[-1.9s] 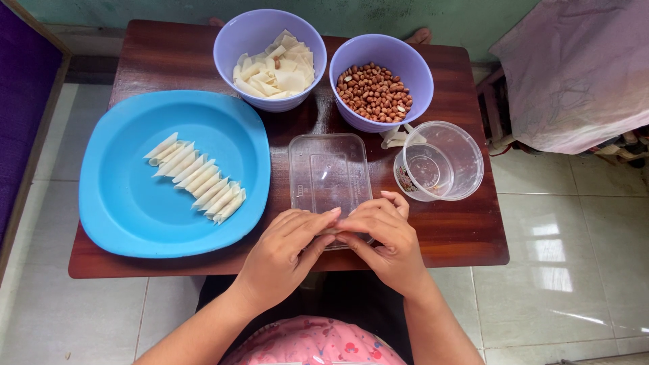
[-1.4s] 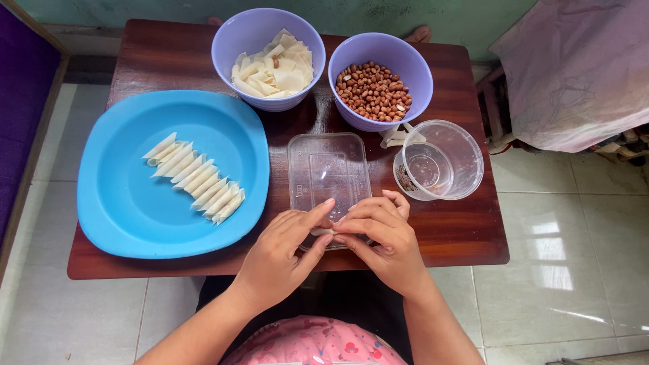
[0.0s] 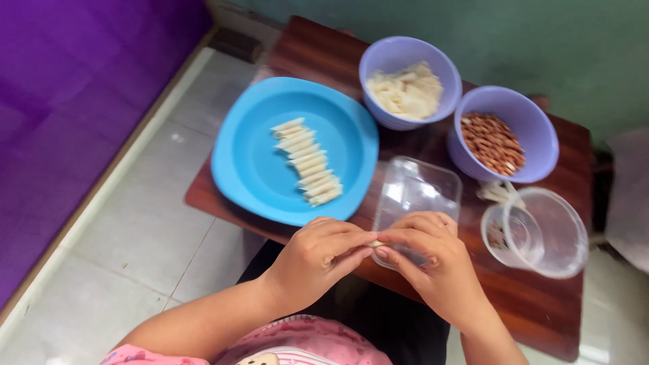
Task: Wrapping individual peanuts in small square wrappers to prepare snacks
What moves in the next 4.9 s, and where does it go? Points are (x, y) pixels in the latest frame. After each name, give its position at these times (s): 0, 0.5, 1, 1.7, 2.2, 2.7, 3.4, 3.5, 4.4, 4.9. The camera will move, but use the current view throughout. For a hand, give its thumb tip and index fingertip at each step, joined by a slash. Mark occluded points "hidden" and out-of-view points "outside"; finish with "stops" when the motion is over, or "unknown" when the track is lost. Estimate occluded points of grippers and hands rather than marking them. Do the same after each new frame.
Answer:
rolled white wrapper snack: (375, 244) (298, 144) (284, 118) (286, 121) stops
small white square wrapper: hidden hidden hidden hidden hidden hidden hidden hidden (401, 83) (416, 75)
left hand: (370, 250)/(378, 237) (292, 149)/(295, 141) (275, 120)/(280, 116) (274, 119)/(275, 120) (306, 113)/(303, 106) (394, 90)/(395, 97) (391, 115)/(387, 104) (385, 103)/(382, 94) (395, 64)/(406, 71) (410, 80)/(414, 74)
right hand: (378, 252)/(376, 241) (301, 151)/(301, 141) (286, 118)/(286, 115) (289, 120)/(287, 117) (365, 75)/(357, 64) (438, 99)/(425, 106) (423, 93)/(419, 80) (418, 106)/(416, 88) (405, 89)/(412, 84) (423, 81)/(418, 75)

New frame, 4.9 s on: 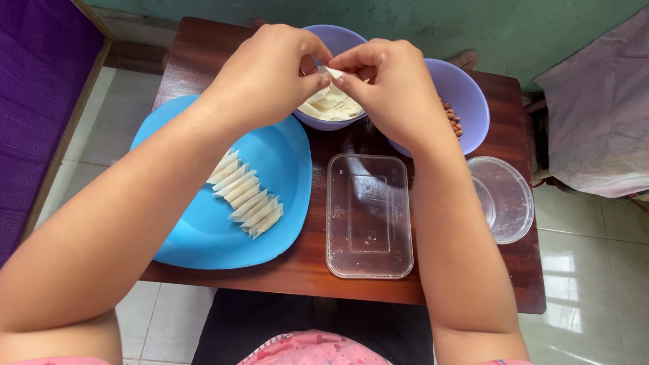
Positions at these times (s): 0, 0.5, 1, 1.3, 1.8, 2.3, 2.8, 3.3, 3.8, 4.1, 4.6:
small white square wrapper: (329, 72) (383, 226) (378, 227) (379, 231) (380, 235) (372, 234) (374, 233) (375, 231) (370, 222) (367, 223) (375, 230)
left hand: (324, 79)/(327, 69) (387, 223)/(392, 207) (388, 234)/(391, 214) (380, 239)/(390, 218) (368, 236)/(392, 237) (368, 227)/(384, 219) (365, 228)/(375, 225) (374, 232)/(376, 214) (372, 237)/(373, 200) (366, 237)/(368, 209) (368, 240)/(375, 215)
right hand: (336, 79)/(330, 72) (391, 234)/(383, 219) (391, 229)/(387, 221) (395, 233)/(391, 224) (393, 249)/(388, 245) (385, 254)/(379, 248) (382, 250)/(381, 242) (383, 247)/(385, 233) (379, 245)/(379, 225) (372, 258)/(373, 228) (379, 237)/(380, 230)

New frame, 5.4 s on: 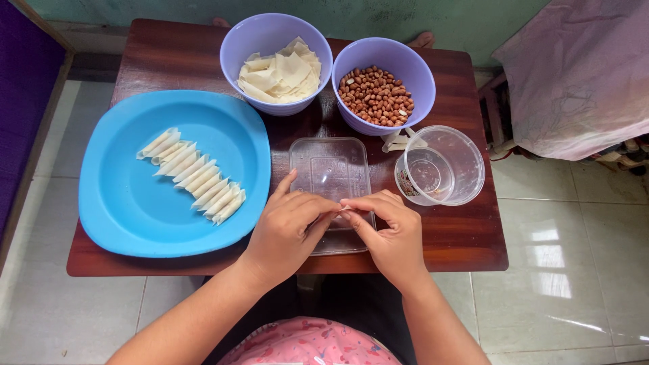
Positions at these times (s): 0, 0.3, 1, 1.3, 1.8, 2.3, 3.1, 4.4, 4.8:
small white square wrapper: (344, 209) (337, 201) (333, 218) (333, 219) (335, 216) (331, 215) (331, 215) (337, 217) (328, 214)
left hand: (337, 212)/(342, 208) (323, 205)/(334, 200) (326, 209)/(328, 204) (329, 208)/(329, 201) (329, 213)/(331, 203) (370, 112)/(355, 127) (357, 93)/(356, 97) (341, 224)/(337, 215) (323, 225)/(325, 221)
right hand: (343, 213)/(342, 205) (348, 210)/(339, 210) (340, 213)/(333, 208) (340, 213)/(333, 207) (341, 217)/(338, 206) (389, 129)/(383, 131) (368, 124)/(378, 118) (349, 218)/(348, 209) (340, 219)/(338, 209)

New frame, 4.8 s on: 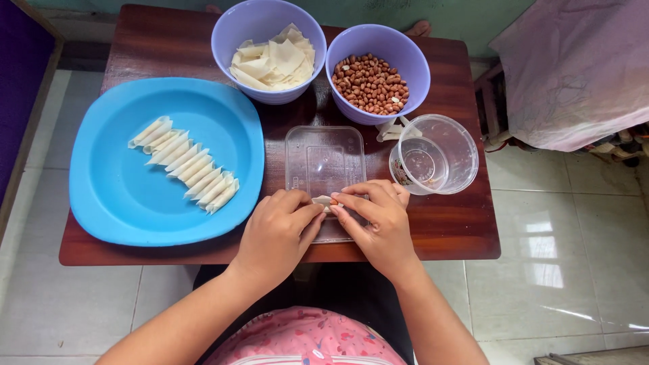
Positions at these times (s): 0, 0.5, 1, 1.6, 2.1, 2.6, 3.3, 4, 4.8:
right hand: (334, 208)/(332, 198) (334, 215)/(331, 207) (330, 215)/(327, 207) (330, 218)/(324, 209) (328, 218)/(324, 211) (328, 216)/(328, 211) stops

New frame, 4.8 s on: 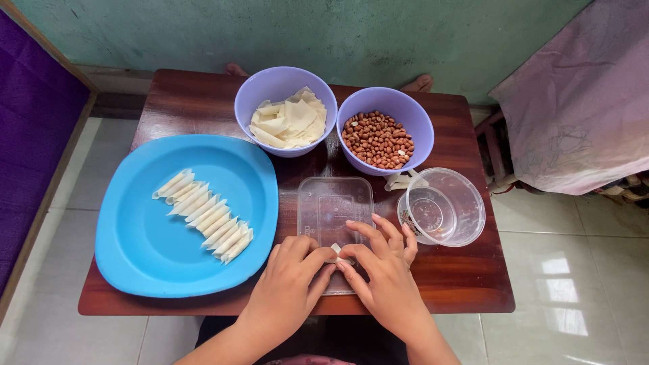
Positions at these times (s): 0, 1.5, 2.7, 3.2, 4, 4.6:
right hand: (341, 264)/(341, 260) (340, 262)/(340, 259) (342, 263)/(342, 258) (417, 230)/(431, 229) (418, 231)/(437, 245) (342, 267)/(335, 255)

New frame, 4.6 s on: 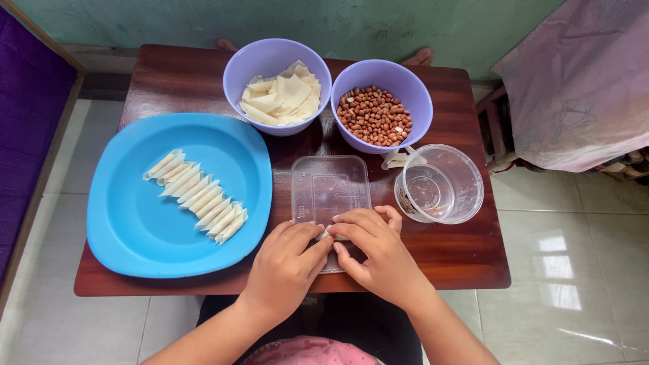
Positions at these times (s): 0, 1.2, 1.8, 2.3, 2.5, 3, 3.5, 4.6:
left hand: (326, 245)/(328, 239) (325, 244)/(329, 240) (325, 244)/(328, 240) (325, 244)/(328, 241) (324, 244)/(328, 240) (326, 244)/(328, 240) (326, 242)/(329, 236) (327, 239)/(324, 226)

